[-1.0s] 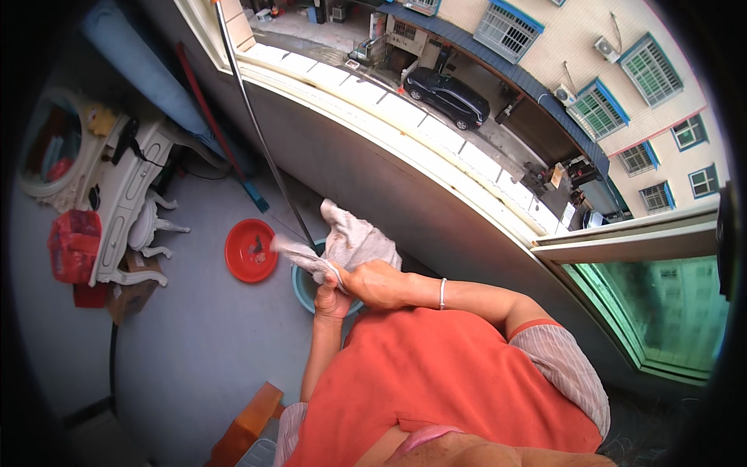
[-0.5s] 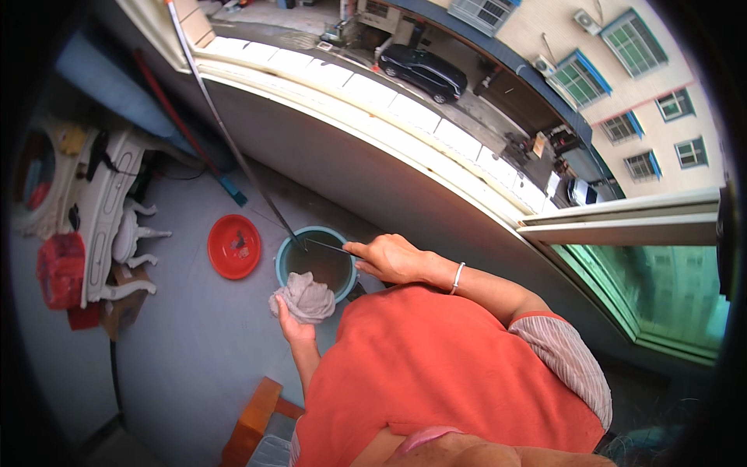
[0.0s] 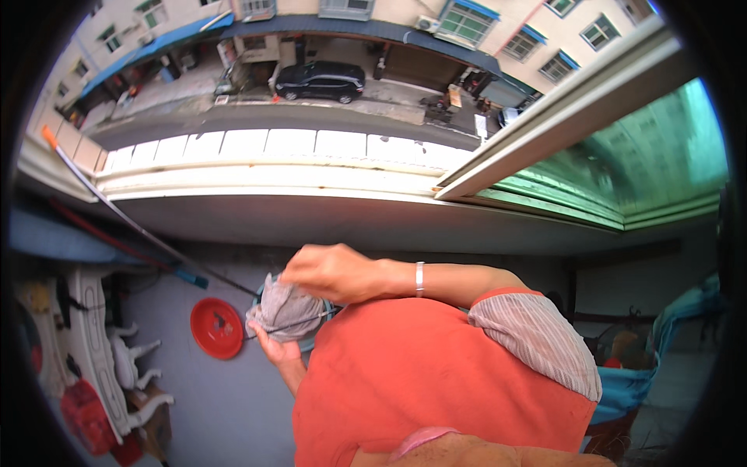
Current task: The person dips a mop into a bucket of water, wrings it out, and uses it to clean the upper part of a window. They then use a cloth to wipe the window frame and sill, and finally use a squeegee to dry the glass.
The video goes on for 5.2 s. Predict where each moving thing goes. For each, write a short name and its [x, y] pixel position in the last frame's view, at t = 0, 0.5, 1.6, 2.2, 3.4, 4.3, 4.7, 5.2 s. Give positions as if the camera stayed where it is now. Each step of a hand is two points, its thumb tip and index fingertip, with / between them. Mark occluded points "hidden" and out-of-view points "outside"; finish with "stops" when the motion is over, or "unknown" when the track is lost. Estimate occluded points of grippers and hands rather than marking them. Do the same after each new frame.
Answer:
pale grey cleaning cloth: [284, 311] [274, 321] [303, 317] [292, 313] [315, 308] [312, 303] [288, 337] [305, 328]
long thin screwdriver: [306, 319] [274, 331] [325, 304] [306, 267] [346, 286] [285, 285] [275, 297] [304, 299]
left hand: [248, 324]/[262, 303] [250, 320]/[277, 304] [284, 312]/[292, 304] [291, 295]/[291, 291] [311, 308]/[315, 313] [316, 322]/[309, 309] [292, 370]/[270, 362] [312, 454]/[313, 451]
right hand: [313, 284]/[294, 279] [600, 102]/[650, 104] [307, 215]/[291, 204] [333, 271]/[327, 272] [363, 282]/[356, 279] [300, 274]/[307, 285] [284, 311]/[281, 313] [304, 314]/[310, 314]

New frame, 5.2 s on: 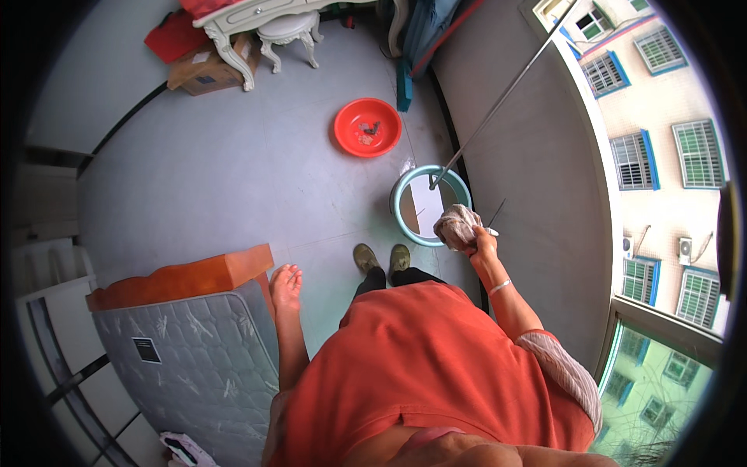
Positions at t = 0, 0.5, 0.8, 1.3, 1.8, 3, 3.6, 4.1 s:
pale grey cleaning cloth: [458, 226] [452, 225] [423, 236] [466, 225] [457, 194] [505, 205] [481, 188] [470, 196]
long thin screwdriver: [491, 221] [456, 231] [407, 242] [522, 202] [531, 174] [529, 169] [477, 174] [507, 176]
left hand: [287, 266]/[288, 265] [334, 254]/[337, 251] [391, 206]/[421, 205] [433, 215]/[434, 197] [433, 221]/[435, 198] [501, 182]/[507, 178] [483, 178]/[489, 175] [474, 185]/[480, 182]
right hand: [474, 223]/[474, 228] [465, 228]/[466, 229] [434, 276]/[435, 258] [506, 227]/[502, 224] [526, 202]/[514, 197] [514, 197]/[528, 186] [468, 214]/[476, 202] [487, 215]/[493, 202]

